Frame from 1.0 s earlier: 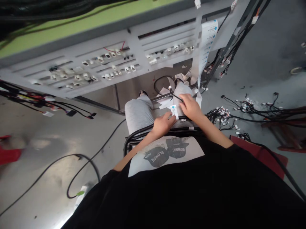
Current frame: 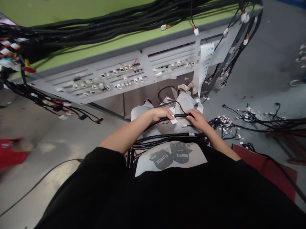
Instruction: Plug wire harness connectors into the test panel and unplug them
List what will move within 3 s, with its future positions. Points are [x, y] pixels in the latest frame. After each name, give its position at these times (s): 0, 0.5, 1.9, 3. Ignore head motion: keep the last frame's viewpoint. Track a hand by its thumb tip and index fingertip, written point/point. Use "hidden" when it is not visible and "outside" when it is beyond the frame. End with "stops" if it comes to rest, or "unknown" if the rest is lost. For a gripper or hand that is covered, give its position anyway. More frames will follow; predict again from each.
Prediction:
black wire harness: [180, 115] [181, 117] [181, 136] hidden
white and blue label sticker: [174, 120] [172, 114] [187, 136] hidden
left hand: [176, 121]/[172, 122] [179, 121]/[173, 120] [162, 117]/[165, 116] [135, 103]/[137, 103]
right hand: [187, 116]/[185, 115] [187, 117]/[185, 116] [213, 105]/[210, 105] [157, 46]/[163, 44]

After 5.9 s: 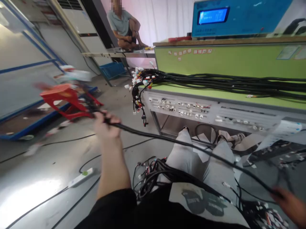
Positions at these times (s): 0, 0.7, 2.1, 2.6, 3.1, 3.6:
black wire harness: [191, 146] [189, 157] [184, 169] [179, 171] [180, 166] [182, 148]
left hand: [96, 112]/[104, 114] [197, 167]/[192, 173] unknown
right hand: [272, 193]/[272, 194] [184, 158]/[186, 157] [183, 159]/[183, 149] [179, 160]/[179, 154] [177, 135]/[180, 135] [183, 121]/[183, 121]

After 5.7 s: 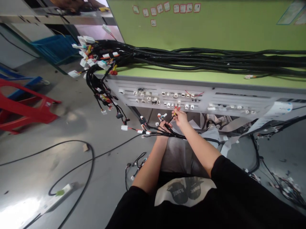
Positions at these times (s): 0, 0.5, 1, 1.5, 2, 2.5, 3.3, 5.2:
black wire harness: [176, 135] [178, 136] [178, 135] [181, 136] [181, 136] [181, 136] [181, 135] [172, 125]
right hand: [174, 109]/[175, 110] [179, 110]/[180, 111] [178, 110]/[178, 111] [179, 112]/[180, 115] [174, 114]/[177, 114] [180, 110]/[181, 111] [181, 109]/[184, 109] [176, 97]/[176, 97]

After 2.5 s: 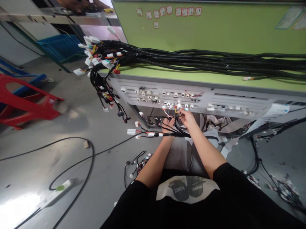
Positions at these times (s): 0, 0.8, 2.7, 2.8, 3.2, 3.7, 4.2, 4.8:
black wire harness: [180, 134] [180, 134] [172, 124] [174, 123] [177, 124] [180, 124] [178, 124] [182, 127]
left hand: [175, 118]/[172, 117] [175, 118]/[172, 118] [167, 110]/[164, 110] unknown
right hand: [179, 109]/[181, 110] [181, 108]/[184, 108] [176, 96]/[176, 96] [175, 97]/[176, 98] [179, 100]/[181, 101] [181, 96]/[182, 99] [181, 97]/[183, 99] [180, 108]/[180, 110]

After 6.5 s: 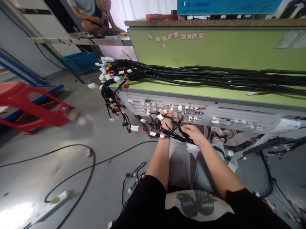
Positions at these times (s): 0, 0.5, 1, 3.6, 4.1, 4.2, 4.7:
black wire harness: [182, 137] [182, 137] [179, 137] [173, 133] [170, 134] [170, 135] [175, 136]
right hand: [181, 128]/[180, 131] [182, 127]/[181, 129] [180, 130]/[178, 132] [178, 128]/[177, 130] [174, 127]/[177, 122] [173, 128]/[177, 121] [182, 136]/[179, 137]

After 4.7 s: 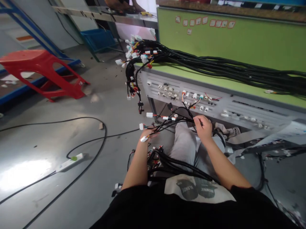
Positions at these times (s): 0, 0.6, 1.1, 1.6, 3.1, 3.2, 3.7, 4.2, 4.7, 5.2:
black wire harness: [186, 120] [176, 117] [189, 121] [197, 123] [196, 124] [196, 124] [196, 124] [198, 125] [179, 116] [178, 120]
left hand: [158, 128]/[156, 127] [136, 108]/[130, 100] [136, 121]/[137, 123] [182, 123]/[180, 125] [184, 117]/[187, 117] [184, 117]/[187, 117] [184, 117]/[188, 117] [180, 116]/[180, 115] [183, 118]/[181, 114] [177, 119]/[175, 115]
right hand: [196, 118]/[192, 120] [170, 110]/[163, 109] [175, 98]/[176, 98] [199, 45]/[203, 49] [221, 117]/[227, 118] [221, 117]/[227, 118] [222, 116]/[228, 117] [227, 118]/[232, 117] [180, 112]/[178, 108] [177, 102]/[176, 103]

